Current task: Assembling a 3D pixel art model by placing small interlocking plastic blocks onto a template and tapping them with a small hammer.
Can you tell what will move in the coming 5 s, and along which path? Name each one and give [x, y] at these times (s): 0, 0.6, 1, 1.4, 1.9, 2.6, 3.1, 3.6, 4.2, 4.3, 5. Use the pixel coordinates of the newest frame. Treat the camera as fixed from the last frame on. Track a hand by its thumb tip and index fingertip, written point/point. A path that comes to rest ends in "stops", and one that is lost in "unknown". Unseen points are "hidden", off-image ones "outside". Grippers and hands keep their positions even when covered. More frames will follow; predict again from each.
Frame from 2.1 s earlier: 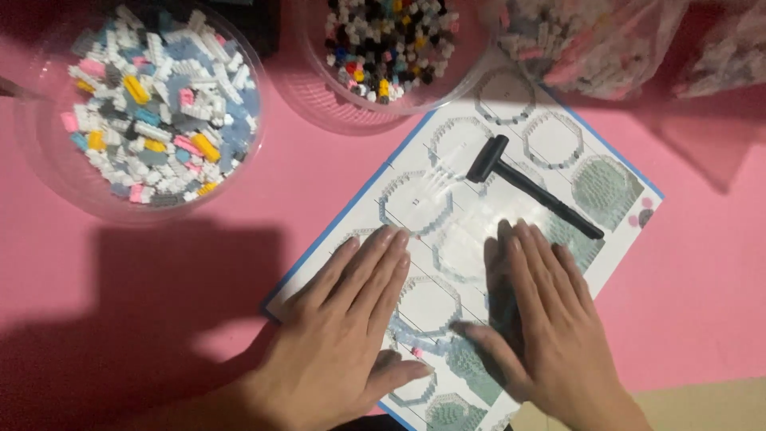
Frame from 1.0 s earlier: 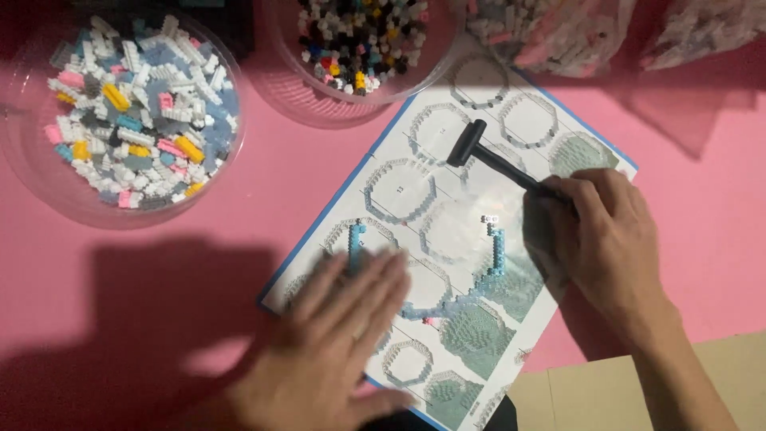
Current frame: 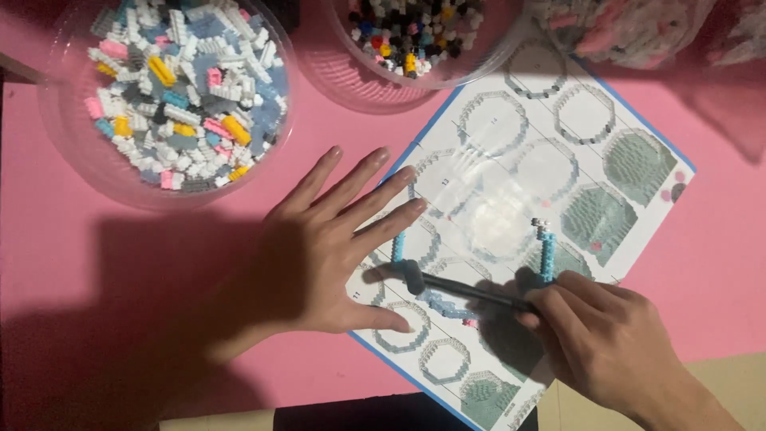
small black hammer: [469, 291] [527, 351] [578, 332] [602, 265] [485, 251] [633, 169] [615, 160] stops
curved blue block assembly: [463, 314] [463, 314] [463, 314] [463, 314] [463, 314] [483, 309] [486, 282] [477, 276] [474, 279] [475, 279] [484, 283]
left hand: [410, 331]/[425, 203] [407, 272]/[424, 202] [400, 273]/[422, 201] [404, 273]/[423, 202] [411, 276]/[409, 173] [407, 366]/[439, 252] [418, 329]/[442, 233] [409, 258]/[408, 216] [409, 257]/[404, 215] [408, 258]/[404, 215] [413, 259]/[371, 251]
right hand: [530, 318]/[537, 313] [593, 375]/[590, 377] [634, 366]/[632, 371] [651, 311]/[644, 329] [551, 282]/[554, 287] [675, 218]/[679, 231] [506, 206]/[523, 185] [438, 216]/[426, 195] [432, 209]/[413, 187] [430, 209]/[412, 184] [419, 203]/[407, 172]

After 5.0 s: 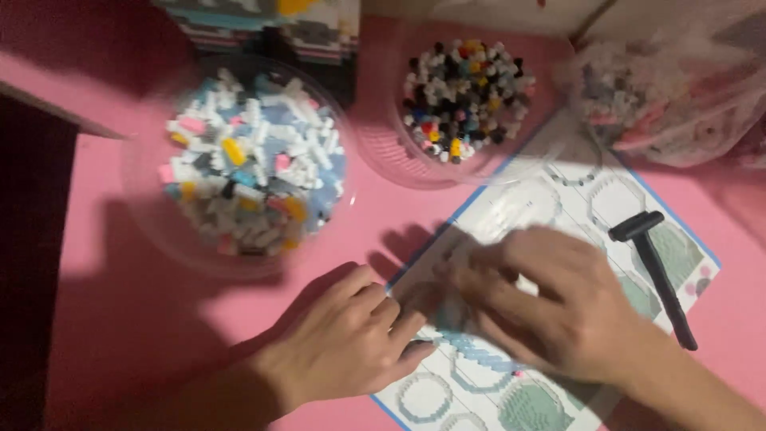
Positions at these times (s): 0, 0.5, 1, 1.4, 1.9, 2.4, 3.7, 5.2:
small white block: hidden hidden [505, 207] [485, 273] [450, 338] [450, 341] [490, 267] [471, 283]
small white block: hidden hidden hidden hidden hidden [441, 340] [244, 171] hidden
left hand: [443, 341]/[402, 328] [431, 352]/[432, 297] [432, 350]/[434, 294] [454, 353]/[446, 307] [450, 334]/[446, 317] [455, 342]/[437, 331] [246, 183]/[231, 165] [450, 409]/[458, 345]
right hand: [464, 309]/[453, 274] [299, 187]/[306, 163] [529, 257]/[517, 222] [506, 286]/[489, 271] [462, 344]/[451, 329] [476, 345]/[456, 332] [490, 280]/[503, 259] [481, 301]/[477, 271]

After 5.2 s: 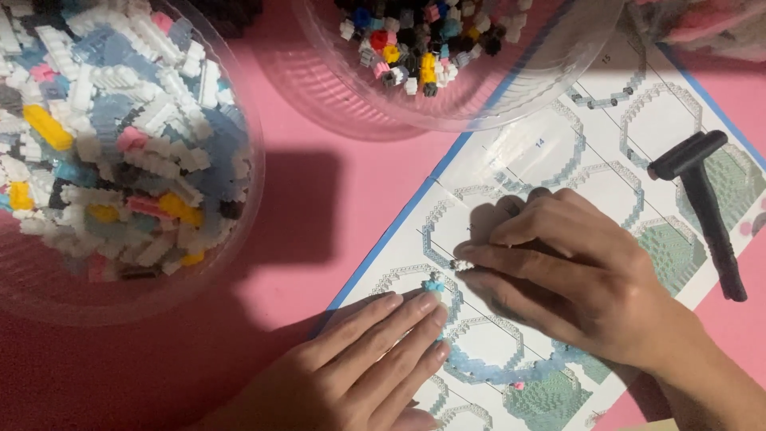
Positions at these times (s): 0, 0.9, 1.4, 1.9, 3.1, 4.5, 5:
small black hammer: hidden hidden hidden hidden hidden [748, 317] [696, 324]
small white block: [461, 265] [440, 269] [437, 268] [437, 273] hidden [432, 280] [432, 280]
left hand: [443, 422]/[449, 342] [447, 418]/[451, 338] [442, 409]/[449, 336] [446, 407]/[440, 336] [434, 339]/[428, 275] [428, 367]/[431, 305] [427, 370]/[428, 310]
right hand: [476, 287]/[469, 249] [462, 280]/[451, 256] [448, 283]/[451, 256] [442, 284]/[454, 264] [439, 297]/[452, 274] [588, 289]/[579, 290] unknown

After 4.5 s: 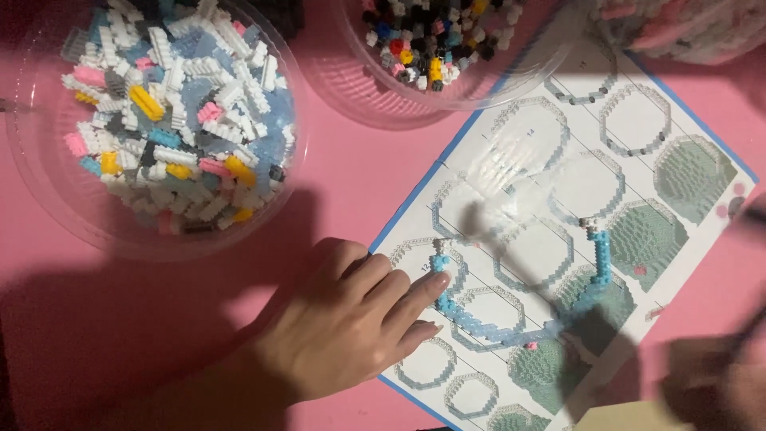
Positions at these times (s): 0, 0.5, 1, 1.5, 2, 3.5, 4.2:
small black hammer: [748, 317] [699, 319] [632, 321] [535, 325] [504, 305] [694, 202] [690, 194]
left hand: [439, 330]/[441, 273] [438, 330]/[438, 276] [437, 325]/[435, 278] [437, 318]/[441, 274] [434, 316]/[440, 277] [441, 306]/[438, 266] [443, 323]/[454, 262]

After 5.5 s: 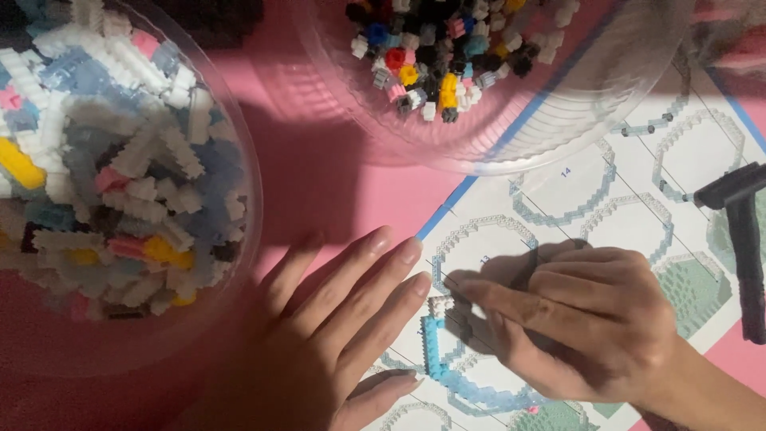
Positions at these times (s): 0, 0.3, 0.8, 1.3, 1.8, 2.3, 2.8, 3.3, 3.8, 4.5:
right hand: [498, 308]/[468, 284] [490, 344]/[451, 318] [476, 284]/[449, 266] [460, 287]/[444, 261] [471, 288]/[450, 267] [470, 289]/[450, 261] [469, 288]/[450, 261] [473, 288]/[455, 255] [471, 287]/[461, 249] [482, 290]/[472, 246]

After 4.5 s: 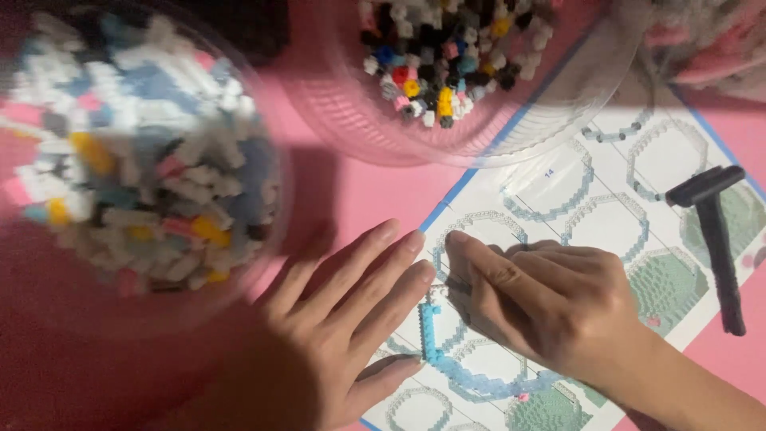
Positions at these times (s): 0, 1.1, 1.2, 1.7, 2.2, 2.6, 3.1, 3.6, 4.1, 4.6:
small white block: hidden hidden hidden hidden [53, 168] outside hidden hidden hidden hidden
small white block: hidden hidden hidden hidden hidden hidden hidden hidden [2, 182] [248, 236]
left hand: [428, 357]/[436, 270] [410, 374]/[435, 306] [410, 375]/[435, 307] [410, 375]/[433, 308] [411, 373]/[435, 305] [412, 376]/[436, 306] [413, 377]/[437, 308] [414, 370]/[431, 309] [413, 373]/[435, 305] [410, 374]/[439, 304]
right hand: [476, 277]/[466, 236] [168, 170]/[198, 152] [175, 161]/[210, 146] [48, 140]/[32, 48] [35, 169]/[52, 146] [5, 88]/outside outside/[25, 200] [66, 297]/[59, 215] outside/[39, 195] [518, 265]/[522, 252]

